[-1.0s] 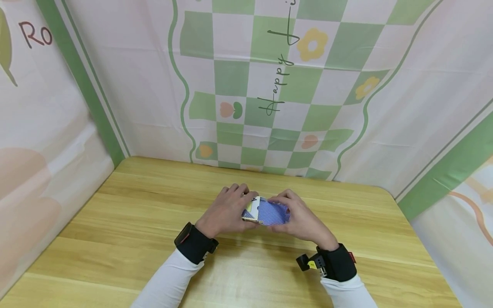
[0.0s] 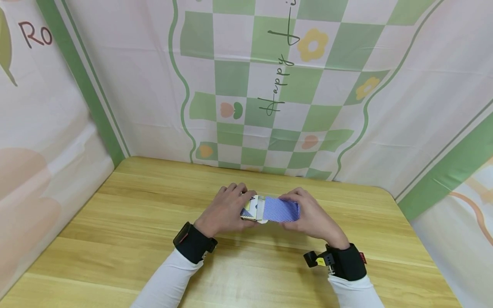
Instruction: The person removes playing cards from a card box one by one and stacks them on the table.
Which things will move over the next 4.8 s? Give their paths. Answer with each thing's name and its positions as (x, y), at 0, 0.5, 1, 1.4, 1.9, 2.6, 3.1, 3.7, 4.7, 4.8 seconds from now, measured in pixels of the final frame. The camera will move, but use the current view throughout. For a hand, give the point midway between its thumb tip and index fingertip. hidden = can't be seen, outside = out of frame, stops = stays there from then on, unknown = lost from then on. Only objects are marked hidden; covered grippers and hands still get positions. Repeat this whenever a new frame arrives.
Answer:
blue-backed playing card: (280, 210) (287, 201) (289, 198) (292, 197) (294, 197) (295, 198) (293, 201) stops
right hand: (289, 213) (296, 204) (298, 204) (300, 203) (302, 202) (302, 203) (301, 205) (300, 206) stops

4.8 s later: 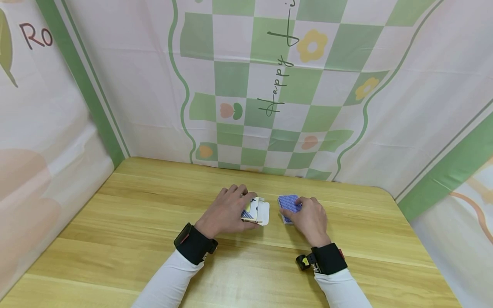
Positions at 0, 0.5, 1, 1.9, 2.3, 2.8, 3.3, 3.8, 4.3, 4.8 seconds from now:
right hand: (298, 209) (298, 208) (298, 209) (298, 210) (298, 210) (298, 210) (297, 211) (298, 209) (283, 202) (272, 212)

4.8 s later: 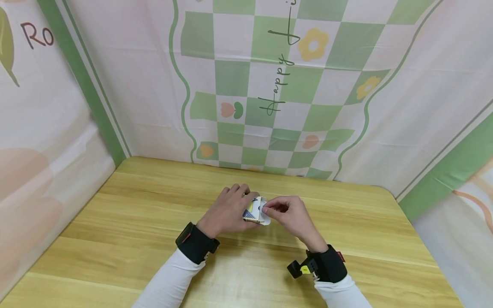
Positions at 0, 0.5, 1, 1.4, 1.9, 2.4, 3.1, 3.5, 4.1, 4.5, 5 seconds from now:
right hand: (273, 211) (272, 214) (273, 216) (272, 217) (272, 215) (276, 213) (283, 213) (281, 206) (273, 214) (273, 216) (276, 218)

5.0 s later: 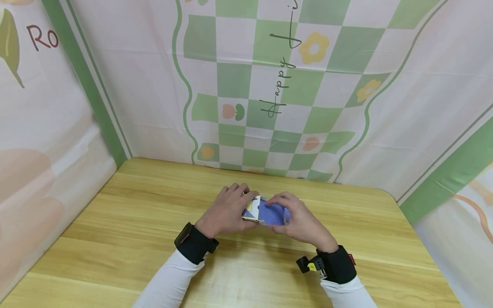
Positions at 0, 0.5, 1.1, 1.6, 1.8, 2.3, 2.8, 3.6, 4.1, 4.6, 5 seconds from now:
blue-backed playing card: (271, 214) (276, 212) (286, 207) (291, 201) (291, 201) (292, 200) (293, 199) (292, 202) stops
right hand: (276, 219) (284, 217) (293, 212) (300, 206) (300, 205) (301, 203) (302, 202) (302, 205) (301, 207) stops

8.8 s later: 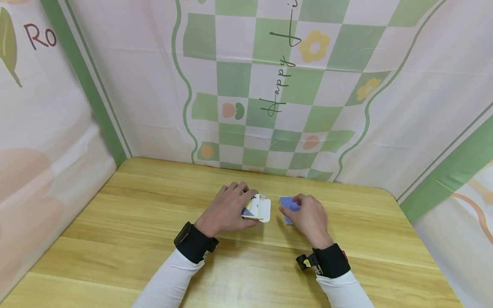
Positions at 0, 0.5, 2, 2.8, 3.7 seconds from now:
playing card box: (253, 208) (257, 202) (242, 178) (240, 196) (238, 198)
left hand: (266, 210) (272, 204) (247, 183) (245, 201) (244, 205)

